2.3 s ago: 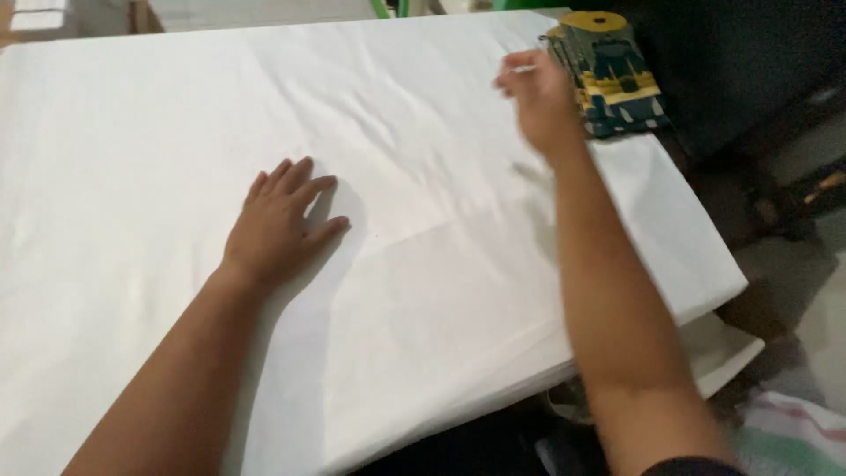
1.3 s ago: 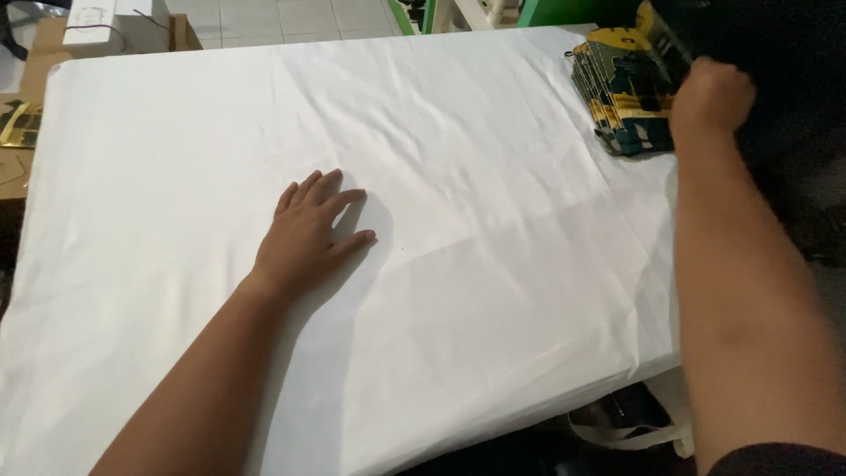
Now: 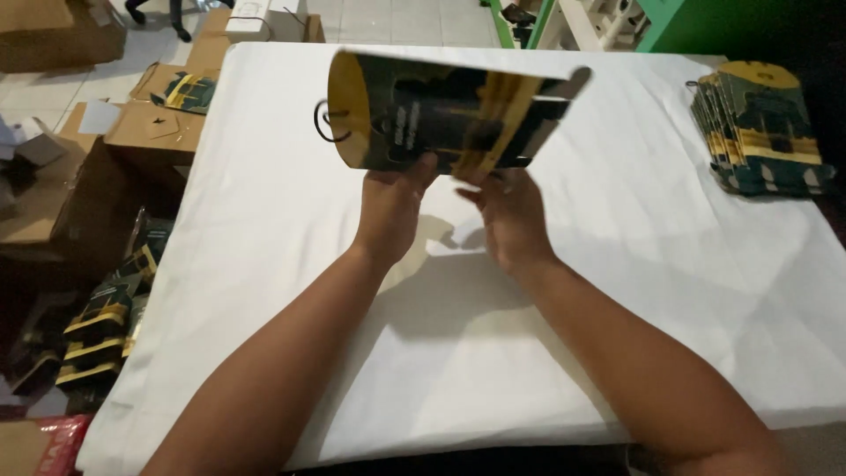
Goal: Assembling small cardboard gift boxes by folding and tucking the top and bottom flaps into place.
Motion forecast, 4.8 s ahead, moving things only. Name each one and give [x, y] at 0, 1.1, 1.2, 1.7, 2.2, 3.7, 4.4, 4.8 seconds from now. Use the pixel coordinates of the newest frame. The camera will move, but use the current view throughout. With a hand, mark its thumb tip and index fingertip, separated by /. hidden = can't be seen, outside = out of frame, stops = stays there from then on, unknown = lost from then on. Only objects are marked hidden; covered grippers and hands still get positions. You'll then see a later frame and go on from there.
green and yellow cardboard gift box: [447, 116] [476, 160] [477, 159] [475, 169] [471, 174] [468, 184] [467, 191] [465, 193]
left hand: [443, 143]/[436, 134] [435, 173]/[438, 168] [439, 177]/[436, 166] [439, 194]/[422, 120] [451, 225]/[444, 125] [447, 196]/[446, 153] [442, 196]/[447, 172] [432, 182]/[440, 176]
right hand: [468, 165]/[476, 146] [494, 171]/[496, 154] [495, 170]/[498, 153] [491, 181]/[492, 137] [476, 203]/[485, 130] [499, 184]/[504, 144] [487, 206]/[497, 155] [490, 198]/[483, 169]

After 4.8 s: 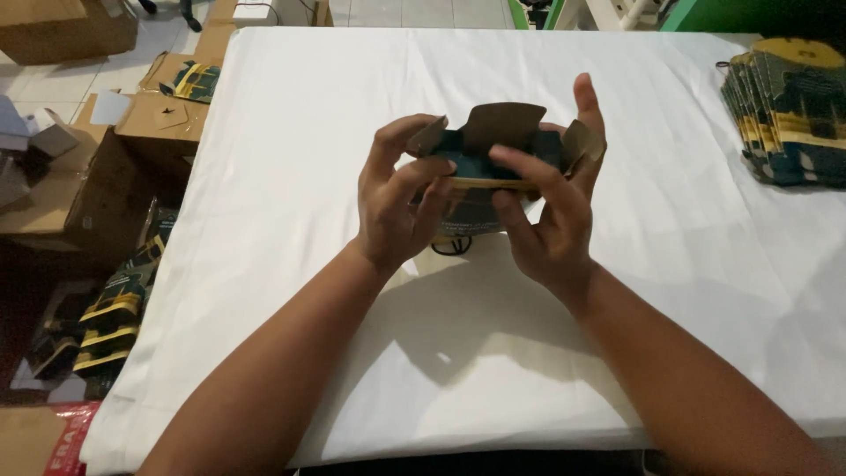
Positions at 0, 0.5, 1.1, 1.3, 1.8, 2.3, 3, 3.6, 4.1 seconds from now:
green and yellow cardboard gift box: [478, 182] [474, 178] [480, 181] [480, 181] [479, 159] [499, 166] [495, 164] [490, 165] [475, 162]
left hand: [442, 171]/[451, 165] [469, 171]/[477, 167] [443, 179]/[453, 162] [439, 175]/[451, 163] [497, 203]/[497, 150] [491, 213]/[487, 175] [463, 223]/[476, 202] [482, 231]/[478, 208] [435, 169]/[420, 106]
right hand: [505, 189]/[498, 156] [493, 193]/[484, 180] [521, 178]/[527, 165] [522, 178]/[530, 172] [524, 196]/[488, 180] [526, 201]/[560, 168] [496, 204]/[481, 198] [498, 223]/[508, 204] [521, 178]/[526, 150]

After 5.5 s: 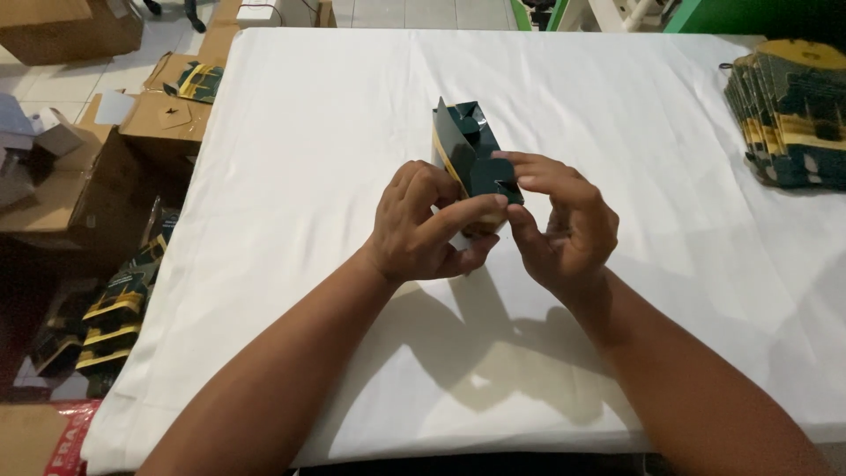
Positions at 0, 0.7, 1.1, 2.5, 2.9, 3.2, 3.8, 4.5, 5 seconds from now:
green and yellow cardboard gift box: [469, 165] [474, 172] [473, 167] [508, 167] [512, 169] [510, 169] [509, 169] [490, 176] [482, 174]
left hand: [493, 235]/[503, 208] [479, 227]/[472, 206] [505, 236]/[469, 201] [482, 198]/[479, 168] [488, 205]/[486, 170] [488, 205]/[487, 169] [488, 206]/[488, 167] [477, 193]/[491, 155] [492, 189]/[488, 177]
right hand: [510, 210]/[517, 186] [499, 208]/[488, 205] [494, 208]/[495, 206] [507, 169]/[514, 175] [501, 186]/[517, 188] [502, 190]/[519, 195] [503, 189]/[520, 196] [505, 171]/[515, 152] [508, 190]/[504, 182]

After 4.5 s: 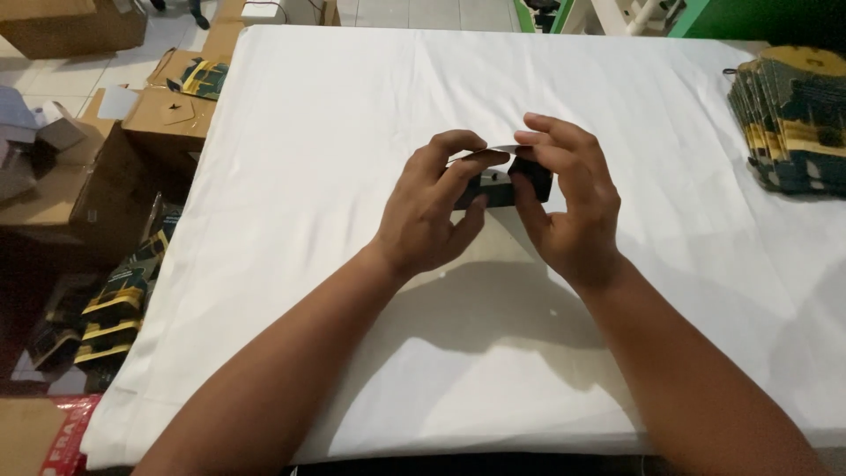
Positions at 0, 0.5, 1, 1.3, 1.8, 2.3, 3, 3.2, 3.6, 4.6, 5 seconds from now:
green and yellow cardboard gift box: [497, 176] [490, 174] [484, 167] [479, 159] [482, 166] [492, 148] [494, 143] [494, 157] [496, 172] [474, 161] [488, 166]
left hand: [483, 193]/[499, 155] [498, 188]/[495, 176] [494, 174]/[484, 170] [485, 168]/[484, 166] [484, 171]/[476, 175] [462, 171]/[453, 135] [470, 198]/[438, 143] [514, 226]/[491, 159] [499, 227]/[486, 180] [481, 214]/[463, 171] [493, 228]/[480, 194]
right hand: [513, 171]/[523, 152] [516, 190]/[512, 182] [503, 192]/[508, 170] [509, 186]/[510, 173] [503, 191]/[513, 167] [519, 172]/[545, 142] [511, 187]/[537, 163] [489, 228]/[518, 176] [524, 192]/[527, 114] [499, 205]/[503, 135] [510, 182]/[532, 168]

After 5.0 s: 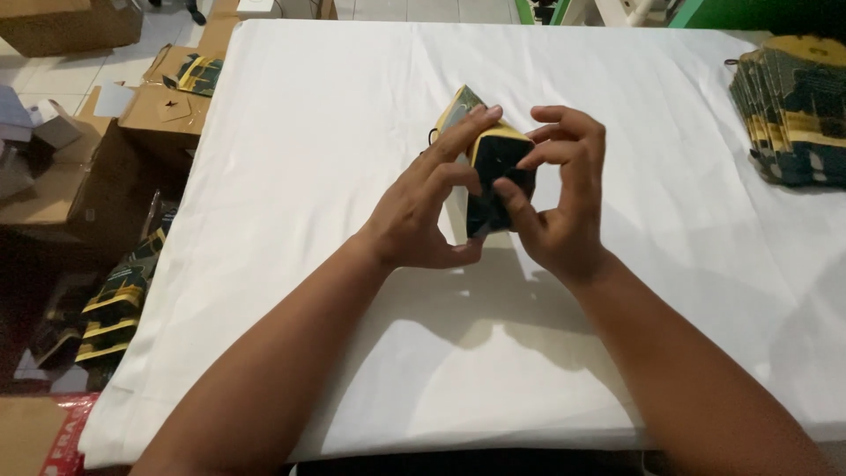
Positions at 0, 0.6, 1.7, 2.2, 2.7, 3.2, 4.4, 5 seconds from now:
green and yellow cardboard gift box: [484, 161] [488, 161] [490, 129] [481, 123] [485, 122] [491, 68] [469, 162] [475, 162]
left hand: [489, 224]/[476, 190] [495, 226]/[478, 188] [467, 165]/[448, 108] [458, 158]/[463, 131] [461, 160]/[459, 135] [451, 139]/[415, 104] [474, 206]/[439, 131] [471, 208]/[436, 136]
right hand: [506, 177]/[528, 163] [525, 159]/[517, 159] [517, 166]/[560, 110] [511, 165]/[521, 133] [513, 164]/[532, 140] [493, 165]/[477, 181] [485, 160]/[492, 146] [517, 58]/[523, 51]

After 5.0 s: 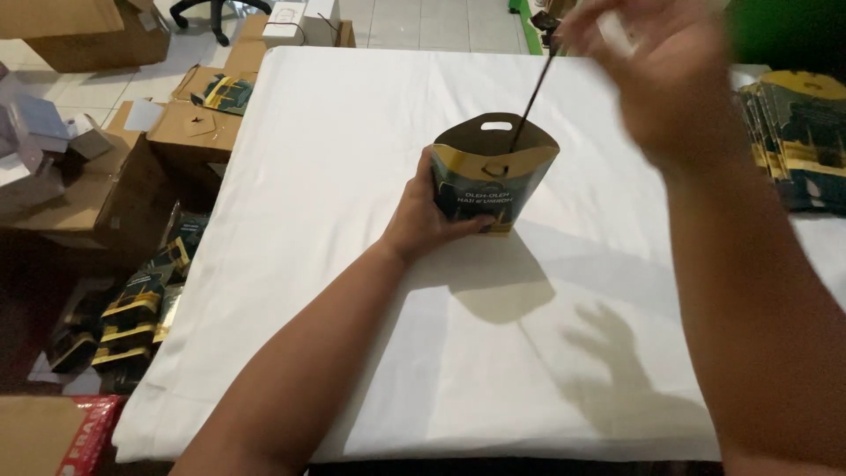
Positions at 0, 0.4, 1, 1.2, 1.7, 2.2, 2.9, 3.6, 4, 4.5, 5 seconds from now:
green and yellow cardboard gift box: [490, 180] [490, 180] [491, 183] [490, 181] [490, 183] [490, 184] [491, 185] [483, 180] [475, 184] [490, 198] [488, 192]
left hand: [486, 221]/[455, 155] [487, 222]/[454, 152] [497, 219]/[431, 125] [491, 202]/[473, 144] [468, 185]/[474, 156] [465, 179]/[463, 156] [462, 177]/[457, 157] [482, 258]/[455, 118] [470, 188]/[479, 144] [489, 191]/[490, 168] [475, 178]/[470, 164]
right hand: [534, 88]/[539, 83] [547, 39]/[553, 40] [523, 180]/[524, 139] [522, 184]/[526, 142] [521, 183]/[521, 151] [527, 186]/[535, 149] [534, 183]/[548, 148] [488, 237]/[516, 156] [489, 207]/[499, 161] [500, 210]/[510, 164] [546, 182]/[509, 160]

